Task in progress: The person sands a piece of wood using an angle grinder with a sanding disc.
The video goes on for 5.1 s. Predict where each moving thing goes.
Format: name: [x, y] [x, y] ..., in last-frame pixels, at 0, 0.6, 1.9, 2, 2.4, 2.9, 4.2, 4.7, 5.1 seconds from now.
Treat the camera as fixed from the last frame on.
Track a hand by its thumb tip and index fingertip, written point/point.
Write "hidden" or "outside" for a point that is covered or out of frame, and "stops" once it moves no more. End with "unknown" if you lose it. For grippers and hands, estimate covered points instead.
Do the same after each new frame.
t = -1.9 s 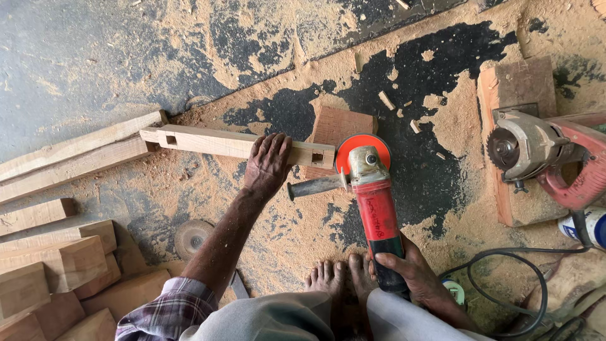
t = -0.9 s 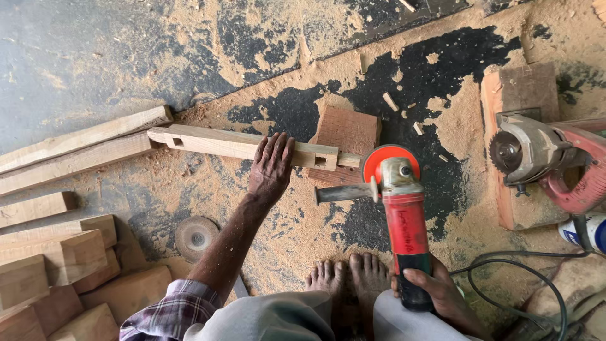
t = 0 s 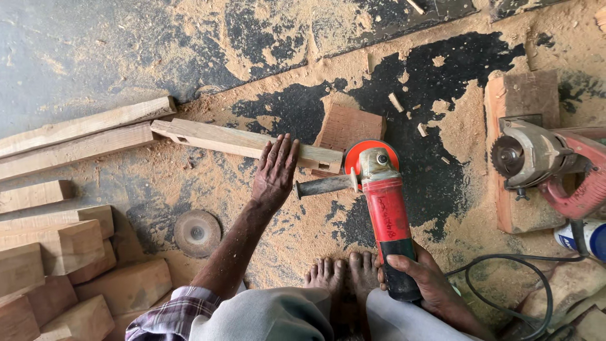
red angle grinder with orange sanding disc: [384, 207] [387, 212] [383, 213] [382, 212] [420, 223] [395, 218] [408, 211] [393, 204] [403, 214]
left hand: [289, 163]/[294, 142] [286, 166]/[295, 143] [289, 162]/[298, 137] [288, 159]/[298, 135] [298, 158]/[301, 133] [301, 161]/[302, 135] [306, 158]/[303, 132] [303, 166]/[297, 145] [301, 165]/[297, 145]
right hand: [393, 258]/[386, 252] [396, 264]/[388, 251] [386, 263]/[383, 246] [387, 262]/[383, 245] [421, 275]/[416, 263] [398, 269]/[392, 253] [409, 262]/[402, 248] [396, 255]/[390, 240] [402, 264]/[395, 251]

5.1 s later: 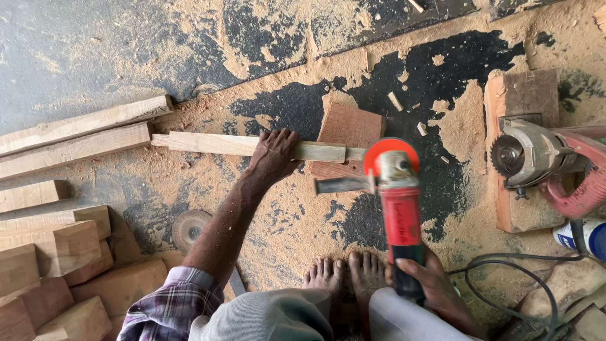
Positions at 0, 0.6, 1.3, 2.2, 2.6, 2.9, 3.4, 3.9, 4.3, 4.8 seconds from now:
red angle grinder with orange sanding disc: [401, 212] [399, 216] [388, 208] [406, 213] [381, 209] [378, 202] [396, 215] [380, 209] [413, 216] [399, 213]
wooden piece with square mortise holes and tenon ends: [258, 147] [256, 147] [254, 152] [255, 158] [252, 160] [249, 162] [253, 163] [253, 163] [254, 157] [252, 157]
left hand: [297, 163]/[293, 142] [297, 153]/[294, 139] [286, 160]/[291, 137] [284, 164]/[290, 140] [285, 168]/[287, 141] [287, 171]/[284, 144] [286, 172]/[289, 144] [291, 175]/[288, 143] [287, 165]/[289, 139] [283, 163]/[289, 139]
right hand: [399, 262]/[392, 249] [401, 267]/[396, 249] [388, 259]/[382, 245] [404, 265]/[396, 254] [382, 260]/[379, 244] [382, 254]/[378, 238] [396, 269]/[390, 256] [380, 262]/[378, 242] [409, 268]/[402, 251] [400, 266]/[395, 252]

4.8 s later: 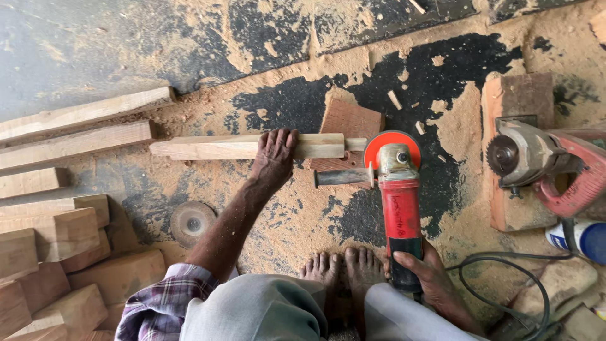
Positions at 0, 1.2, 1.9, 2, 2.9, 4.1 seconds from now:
red angle grinder with orange sanding disc: [400, 205] [408, 200] [389, 204] [384, 202] [401, 202] [387, 197]
left hand: [287, 154]/[294, 130] [285, 158]/[293, 132] [289, 158]/[294, 131] [288, 161]/[294, 133] [292, 167]/[292, 138] [305, 162]/[287, 151]
right hand: [399, 255]/[394, 243] [403, 252]/[399, 235] [391, 253]/[386, 240] [387, 250]/[382, 239] [402, 251]/[396, 245] [392, 245]/[385, 231]

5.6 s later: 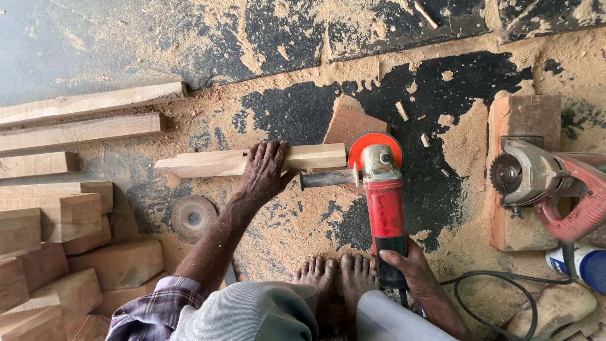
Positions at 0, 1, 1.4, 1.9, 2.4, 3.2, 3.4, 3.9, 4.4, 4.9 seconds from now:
red angle grinder with orange sanding disc: [383, 205] [382, 204] [419, 211] [399, 211] [387, 205] [390, 205] [412, 214] [397, 205] [391, 203] [453, 229]
wooden piece with square mortise holes and tenon ends: [260, 160] [261, 161] [262, 162] [262, 161] [264, 163] [264, 160] [263, 159] [261, 158] [260, 156] [275, 143]
left hand: [298, 173]/[285, 142] [296, 173]/[285, 143] [297, 174]/[286, 144] [297, 172]/[286, 143] [298, 177]/[288, 147] [299, 171]/[289, 142] [299, 173]/[291, 143] [297, 171]/[290, 144] [297, 169]/[292, 145] [301, 150]/[303, 125]
right hand: [385, 254]/[380, 241] [379, 254]/[378, 239] [411, 261]/[408, 247] [395, 260]/[391, 251] [386, 256]/[383, 242] [388, 255]/[382, 245] [408, 265]/[401, 253] [393, 255]/[384, 241] [389, 253]/[383, 242] [445, 282]/[433, 270]

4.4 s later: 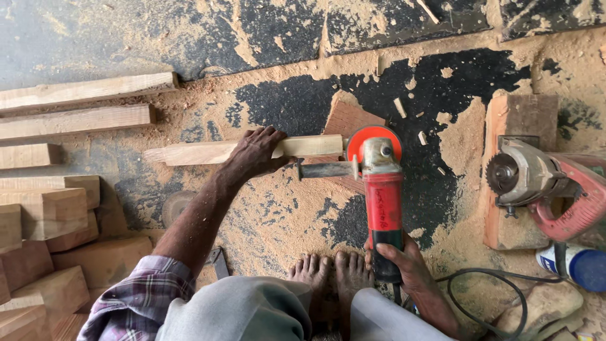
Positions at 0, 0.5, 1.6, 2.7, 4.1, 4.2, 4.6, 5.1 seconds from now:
red angle grinder with orange sanding disc: [383, 198] [445, 224] [458, 201] [368, 187] [397, 199] [384, 199] [396, 198] [387, 201]
wooden piece with square mortise holes and tenon ends: [254, 150] [269, 136] [267, 137] [241, 160] stops
left hand: [291, 163]/[286, 139] [295, 144]/[297, 119] [286, 140]/[290, 109] [275, 167]/[258, 148] [266, 171]/[260, 148] [263, 172]/[261, 148] [262, 171]/[262, 146] [263, 167]/[262, 144]
right hand: [381, 247]/[375, 237] [435, 276]/[424, 265] [448, 251]/[435, 236] [369, 233]/[366, 221] [395, 248]/[391, 234] [383, 246]/[380, 233] [392, 246]/[387, 234] [384, 249]/[376, 242]

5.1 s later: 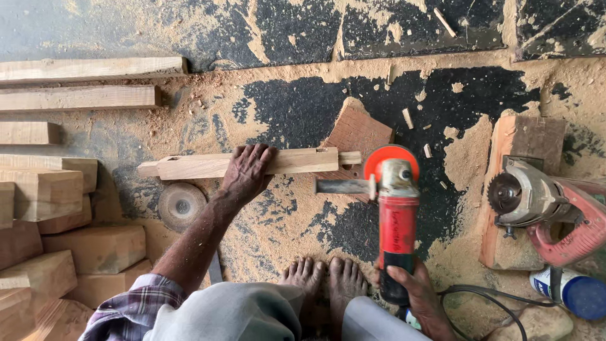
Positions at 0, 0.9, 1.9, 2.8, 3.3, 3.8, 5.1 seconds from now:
red angle grinder with orange sanding disc: [398, 220] [378, 212] [392, 219] [409, 224] [378, 209] [411, 225] [400, 212]
wooden piece with square mortise holes and tenon ends: [249, 164] [250, 168] [251, 170] [252, 163] [253, 163] [257, 155] [261, 140]
left hand: [271, 170]/[273, 147] [266, 178]/[275, 153] [266, 178]/[276, 154] [270, 173]/[278, 147] [271, 173]/[278, 146] [272, 158]/[284, 139] [278, 155]/[292, 131]
right hand: [392, 269]/[382, 258] [376, 262]/[372, 250] [388, 268]/[379, 259] [404, 274]/[398, 262] [374, 259]/[372, 244] [404, 275]/[401, 258] [391, 263]/[389, 247]

